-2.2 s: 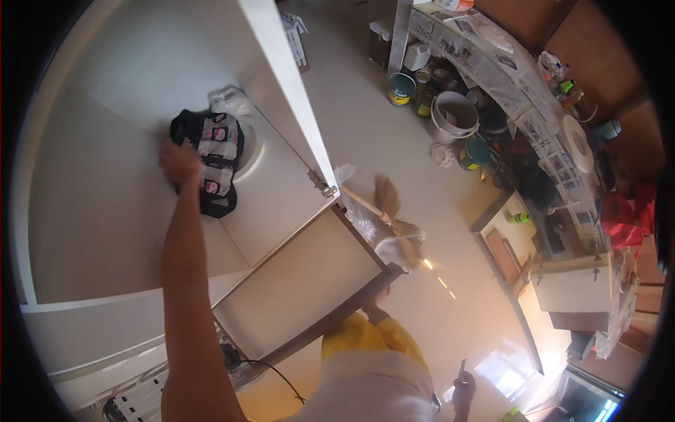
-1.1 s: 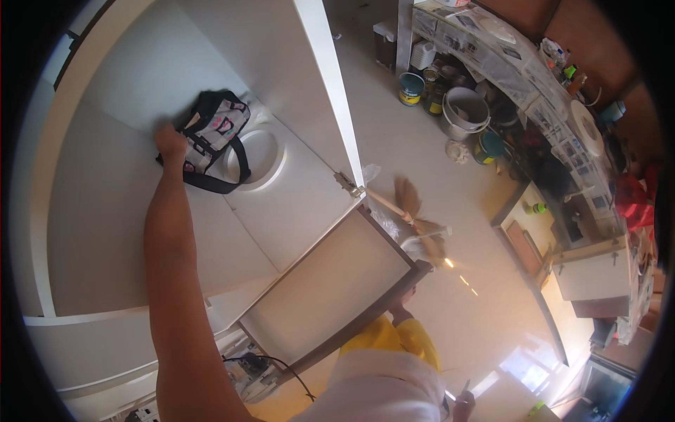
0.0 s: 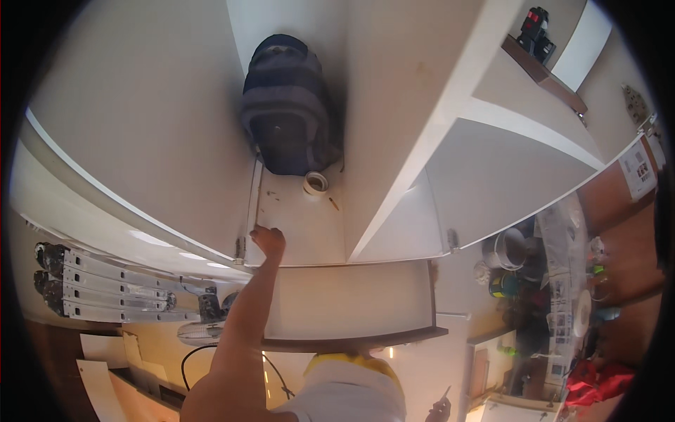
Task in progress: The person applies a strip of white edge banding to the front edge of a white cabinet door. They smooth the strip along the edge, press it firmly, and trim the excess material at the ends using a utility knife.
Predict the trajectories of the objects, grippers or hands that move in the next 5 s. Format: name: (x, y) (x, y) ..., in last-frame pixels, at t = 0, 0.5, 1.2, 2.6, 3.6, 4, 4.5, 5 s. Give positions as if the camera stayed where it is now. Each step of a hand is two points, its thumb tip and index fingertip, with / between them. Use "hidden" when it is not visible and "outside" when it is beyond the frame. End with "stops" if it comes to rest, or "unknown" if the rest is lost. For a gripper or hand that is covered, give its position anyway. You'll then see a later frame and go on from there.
thin roll of masking tape: (315, 181) (315, 181) hidden (291, 258) (407, 314) (427, 311) (433, 314) (427, 313)
utility knife: (444, 397) outside outside (365, 314) (370, 316) stops
left hand: (272, 231)/(261, 226) (290, 198)/(264, 189) (279, 211)/(265, 196) (297, 265)/(291, 262) (390, 322)/(387, 317) (410, 320)/(412, 315) (415, 323)/(416, 319) (409, 323)/(408, 319)
right hand: (438, 404)/(442, 398) outside outside (376, 329)/(373, 316) (389, 335)/(390, 321) (412, 331)/(414, 317) (419, 333)/(420, 323) (415, 333)/(414, 325)

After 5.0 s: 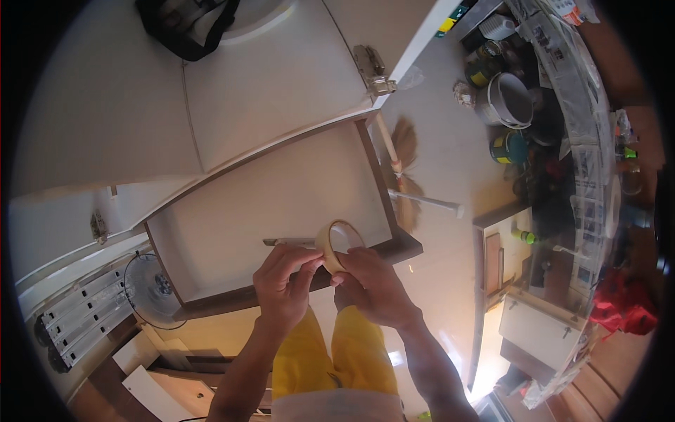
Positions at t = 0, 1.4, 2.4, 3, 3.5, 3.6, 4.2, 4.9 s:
thin roll of masking tape: (341, 247) (266, 265) (269, 260) (154, 284) (135, 283) (133, 283) (137, 270) (130, 259)
long strip of white tape: hidden hidden (301, 257) (249, 240) (235, 227) (239, 225) (262, 197) (251, 182)
left hand: (321, 260)/(315, 256) (283, 293)/(281, 275) (273, 279)/(256, 269) (168, 297)/(162, 281) (144, 283)/(136, 282) (145, 279)/(140, 272) (144, 270)/(146, 270) (132, 264)/(135, 268)
right hand: (339, 278)/(334, 263) (297, 264)/(293, 260) (312, 243)/(314, 240) (466, 134)/(467, 143) (465, 126)/(466, 129) (461, 127)/(463, 130) (436, 121)/(440, 122) (395, 119)/(397, 122)

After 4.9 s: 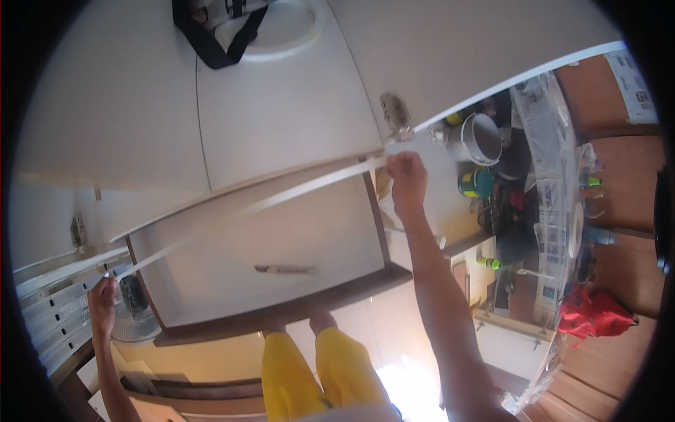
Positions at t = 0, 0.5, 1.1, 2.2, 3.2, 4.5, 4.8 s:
long strip of white tape: (253, 208) (282, 282) (292, 241) (279, 198) (269, 195) (263, 193) (268, 191)
left hand: (111, 283)/(113, 288) (122, 326)/(108, 310) (116, 313)/(111, 301) (111, 274)/(107, 290) (107, 263)/(104, 278) (115, 249)/(116, 262) (114, 249)/(114, 266)
right hand: (392, 158)/(392, 161) (407, 234)/(409, 236) (404, 184)/(414, 185) (391, 151)/(392, 155) stops

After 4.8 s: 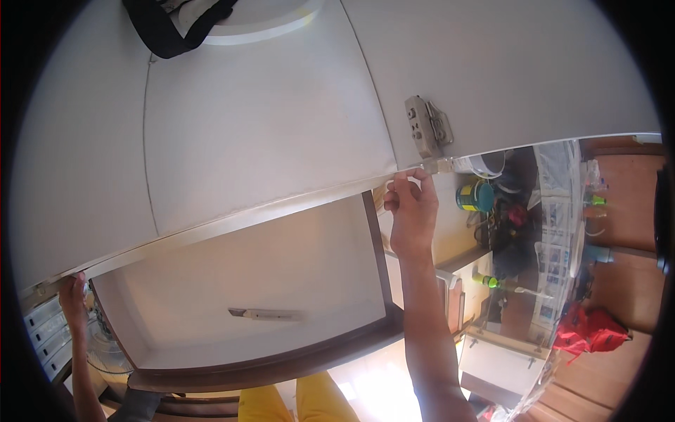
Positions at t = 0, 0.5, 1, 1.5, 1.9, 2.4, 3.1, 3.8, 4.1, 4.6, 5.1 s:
thin roll of masking tape: hidden hidden (81, 293) (81, 318) (79, 315) (72, 324) (70, 325) (73, 320) (67, 318) (60, 323) (63, 325)
long strip of white tape: (243, 219) (241, 220) (229, 229) (234, 229) (188, 249) (194, 245) (129, 292) (137, 279) (144, 280) (156, 272) (156, 272)
left hand: (78, 274)/(80, 292) (77, 277)/(80, 294) (79, 288)/(79, 308) (80, 299)/(79, 316) (87, 307)/(88, 314) (82, 321)/(83, 319) (91, 331)/(73, 317) (84, 318)/(73, 310) (80, 319)/(72, 314) (69, 321)/(64, 320) (71, 320)/(64, 323)
right hand: (400, 173)/(401, 175) (403, 173)/(400, 169) (325, 206)/(322, 212) (298, 204)/(298, 203) (312, 201)/(316, 202) (260, 292)/(268, 274) (83, 315)/(83, 309) (85, 307)/(90, 310) (84, 313)/(86, 304) (78, 314)/(83, 314) (73, 301)/(81, 305)

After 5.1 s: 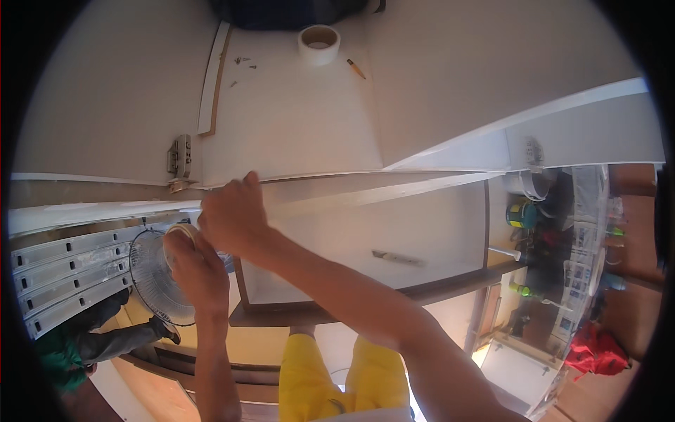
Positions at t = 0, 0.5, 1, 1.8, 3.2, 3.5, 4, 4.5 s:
thin roll of masking tape: (182, 239) (256, 274) hidden hidden (288, 253) stops
long strip of white tape: (359, 197) (354, 196) (369, 203) (372, 206) (413, 191) (413, 188) (408, 183) (416, 186)
left hand: (197, 236)/(181, 238) (268, 277)/(259, 273) (291, 228)/(277, 202) (306, 220)/(299, 211) (273, 223)/(267, 216) (272, 218)/(269, 212) (263, 203)/(260, 198) (271, 201)/(266, 193)
right hand: (208, 216)/(218, 222) (219, 228)/(217, 232) (205, 261)/(211, 255) (181, 271)/(182, 260) (480, 174)/(473, 175) (481, 174)/(474, 177) (476, 176)/(467, 174) (493, 178)/(487, 175)

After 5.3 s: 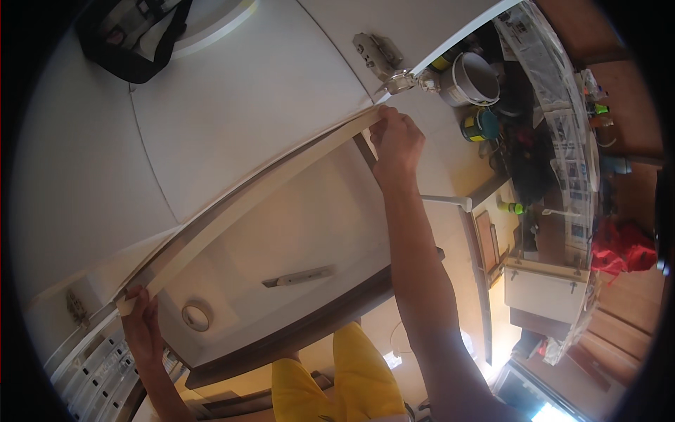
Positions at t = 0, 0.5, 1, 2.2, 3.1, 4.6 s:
long strip of white tape: (251, 195) (244, 200) (243, 199) (238, 201) (235, 207) (232, 209)
right hand: (386, 108)/(379, 116) (384, 107)/(377, 115) (383, 108)/(378, 110) (389, 113)/(384, 112) (334, 136)/(330, 141) (341, 132)/(334, 141)

